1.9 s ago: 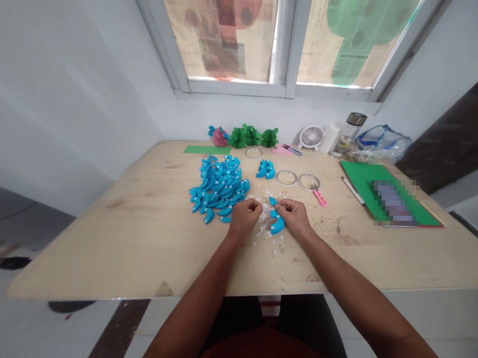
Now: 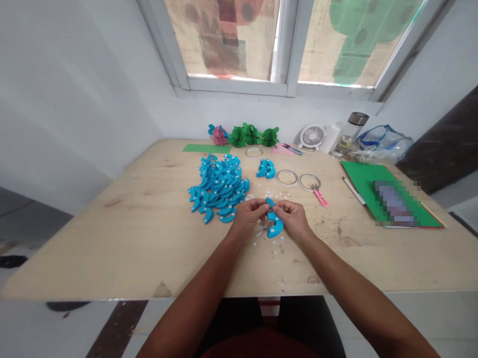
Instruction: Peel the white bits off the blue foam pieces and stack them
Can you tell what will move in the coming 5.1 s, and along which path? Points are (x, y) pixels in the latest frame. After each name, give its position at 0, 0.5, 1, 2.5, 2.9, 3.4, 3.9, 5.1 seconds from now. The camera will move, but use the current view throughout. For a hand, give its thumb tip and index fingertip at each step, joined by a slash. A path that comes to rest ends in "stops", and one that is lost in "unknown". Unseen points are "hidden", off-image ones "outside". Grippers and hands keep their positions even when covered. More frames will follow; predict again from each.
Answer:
chain of curved blue foam pieces: (273, 219) (274, 219) (273, 219) (268, 204) (271, 202) (271, 199) stops
left hand: (271, 206)/(270, 210) (272, 209)/(272, 208) (272, 207)/(272, 205) (268, 206)/(262, 205) (264, 206)/(264, 204) (269, 208)/(270, 208) (268, 209)/(270, 211) (270, 212)/(273, 211)

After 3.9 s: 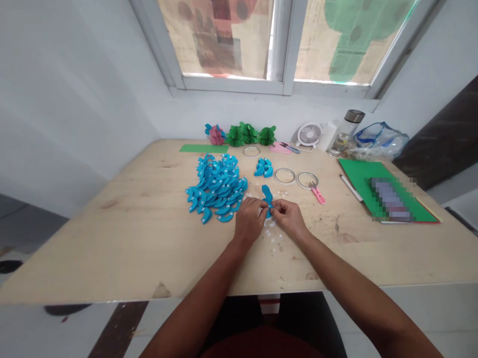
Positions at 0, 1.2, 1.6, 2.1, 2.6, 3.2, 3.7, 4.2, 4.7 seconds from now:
left hand: (266, 208)/(268, 210) (268, 210)/(271, 209) (268, 210)/(271, 209) (269, 210)/(269, 206) (269, 210)/(271, 209) (270, 210)/(271, 212) (262, 203)/(260, 193) (269, 212)/(264, 203) (265, 209)/(266, 202)
right hand: (271, 211)/(269, 210) (274, 204)/(273, 210) (275, 202)/(278, 213) (276, 202)/(281, 213) (276, 203)/(280, 214) (277, 202)/(280, 212) (277, 202)/(280, 212) (272, 207)/(278, 216) (272, 206)/(276, 216)

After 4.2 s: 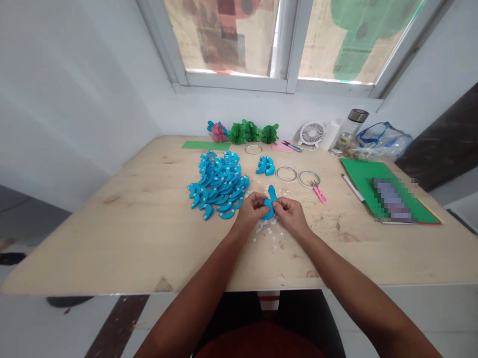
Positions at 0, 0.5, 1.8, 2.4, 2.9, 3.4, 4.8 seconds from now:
chain of curved blue foam pieces: (270, 203) (270, 203) (274, 193) (277, 190) (277, 190) (275, 192) (273, 192)
right hand: (274, 205)/(279, 214) (274, 204)/(277, 214) (279, 198)/(279, 208) (278, 200)/(279, 205) (278, 202)/(278, 206) (277, 203)/(275, 205) (276, 203)/(273, 207)

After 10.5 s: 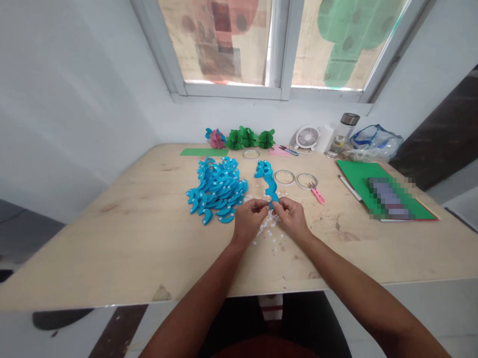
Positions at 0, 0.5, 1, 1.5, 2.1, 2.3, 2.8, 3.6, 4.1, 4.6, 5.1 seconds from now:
left hand: (266, 207)/(270, 206) (267, 207)/(270, 207) (266, 208)/(270, 205) (267, 209)/(271, 210) (265, 210)/(268, 213) (263, 209)/(266, 211) (267, 208)/(270, 210) (266, 210)/(267, 215) (264, 210)/(265, 213) (260, 208)/(264, 210) (263, 204)/(263, 214)

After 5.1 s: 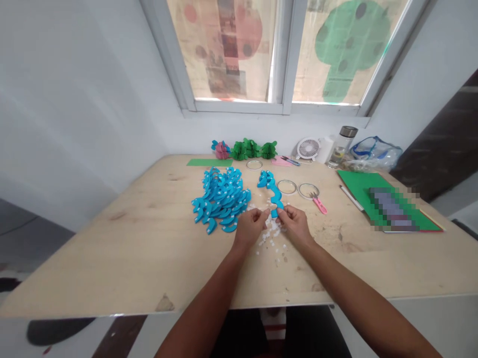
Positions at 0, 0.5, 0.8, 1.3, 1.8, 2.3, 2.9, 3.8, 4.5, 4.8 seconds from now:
single curved blue foam piece: hidden hidden hidden hidden hidden (215, 193) (267, 205) (274, 221) (278, 212) (276, 212)
left hand: (266, 213)/(266, 223) (272, 217)/(272, 215) (272, 217)/(270, 215) (271, 217)/(272, 214) (246, 205)/(250, 203) (216, 193)/(214, 193) (259, 207)/(260, 207) (275, 210)/(273, 213) (273, 198)/(272, 202) (271, 200)/(271, 202)
right hand: (278, 210)/(278, 222) (276, 211)/(277, 222) (277, 210)/(276, 221) (277, 210)/(277, 220) (278, 210)/(277, 219) (278, 210)/(277, 220) (285, 205)/(277, 207) (283, 207)/(280, 214) (279, 209)/(282, 222) (277, 209)/(278, 221)

